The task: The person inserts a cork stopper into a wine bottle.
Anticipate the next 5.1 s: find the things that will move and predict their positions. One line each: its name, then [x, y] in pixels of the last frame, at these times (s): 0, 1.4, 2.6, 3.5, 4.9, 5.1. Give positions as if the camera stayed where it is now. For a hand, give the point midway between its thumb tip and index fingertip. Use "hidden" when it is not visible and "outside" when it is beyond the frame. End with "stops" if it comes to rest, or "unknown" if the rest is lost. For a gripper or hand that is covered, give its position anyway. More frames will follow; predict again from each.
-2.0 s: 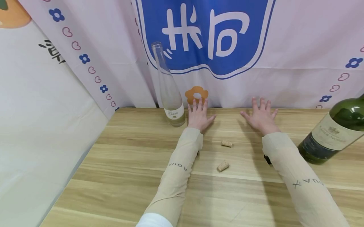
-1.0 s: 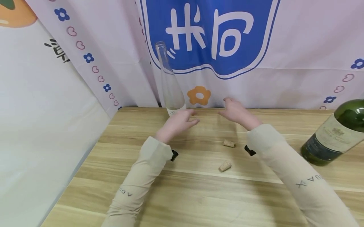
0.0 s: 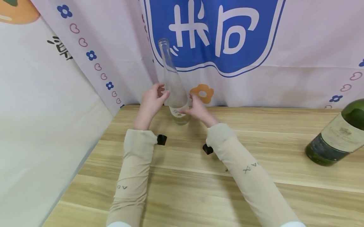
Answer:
clear glass wine bottle: [176, 91] [177, 98] [201, 123] [208, 128] stops
cork stopper: [228, 166] [228, 166] [228, 166] [228, 166] [230, 154] [232, 147]
left hand: [163, 88] [177, 89] [202, 121] [209, 126] stops
right hand: [179, 101] [177, 112] [192, 133] [204, 144] [226, 156] [226, 148]

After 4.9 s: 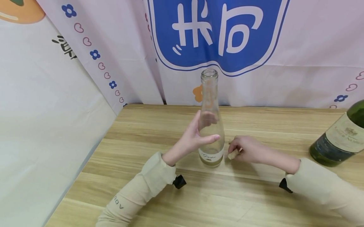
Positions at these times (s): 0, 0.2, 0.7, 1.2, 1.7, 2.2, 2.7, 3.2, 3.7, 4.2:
cork stopper: [233, 154] [234, 147] [239, 126] [243, 95] [240, 67] [226, 52] [211, 63] [209, 69] stops
right hand: [228, 155] [229, 148] [231, 127] [233, 95] [233, 68] [218, 52] [203, 61] [202, 66] [201, 67] [204, 69]

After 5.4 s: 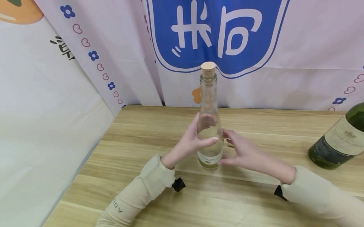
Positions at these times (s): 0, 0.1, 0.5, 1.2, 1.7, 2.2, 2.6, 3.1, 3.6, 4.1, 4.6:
clear glass wine bottle: [210, 129] [210, 129] [210, 128] [194, 105] [182, 80] [181, 80] [183, 87] stops
cork stopper: [208, 71] [208, 71] [208, 71] [185, 43] [166, 6] [168, 13] [174, 32] [173, 36] stops
left hand: [210, 128] [210, 128] [210, 128] [195, 106] [183, 77] [176, 69] [177, 77] [177, 79] [176, 102] [183, 127] [203, 132]
right hand: [213, 146] [211, 149] [206, 149] [191, 130] [183, 105] [179, 97] [181, 101] [182, 102] [190, 115] [208, 126] [228, 135]

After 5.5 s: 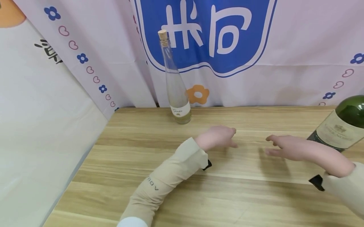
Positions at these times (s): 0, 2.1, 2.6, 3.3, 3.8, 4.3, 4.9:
dark green wine bottle: [339, 127] [339, 129] [333, 130] [305, 133] [271, 139] [262, 142] [261, 142]
left hand: [231, 141] [320, 141] [318, 140] [279, 150] [255, 156] [247, 157] [237, 153]

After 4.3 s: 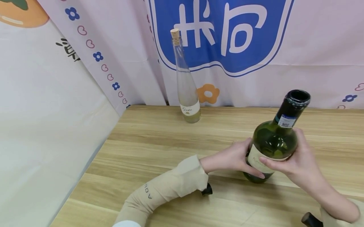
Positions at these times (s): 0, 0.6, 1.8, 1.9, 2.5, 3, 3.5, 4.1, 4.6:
cork stopper: hidden hidden [240, 139] [242, 136] [248, 114] [260, 88] [284, 69] [302, 83] [302, 93]
left hand: [257, 159] [247, 155] [238, 140] [238, 137] [246, 114] [261, 86] [284, 68] [304, 79] [302, 91]

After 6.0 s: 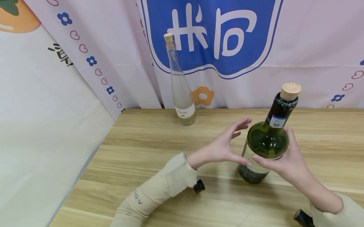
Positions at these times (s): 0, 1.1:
dark green wine bottle: [267, 143] [278, 135]
cork stopper: [291, 92] [308, 79]
left hand: [245, 140] [263, 156]
right hand: [257, 142] [267, 135]

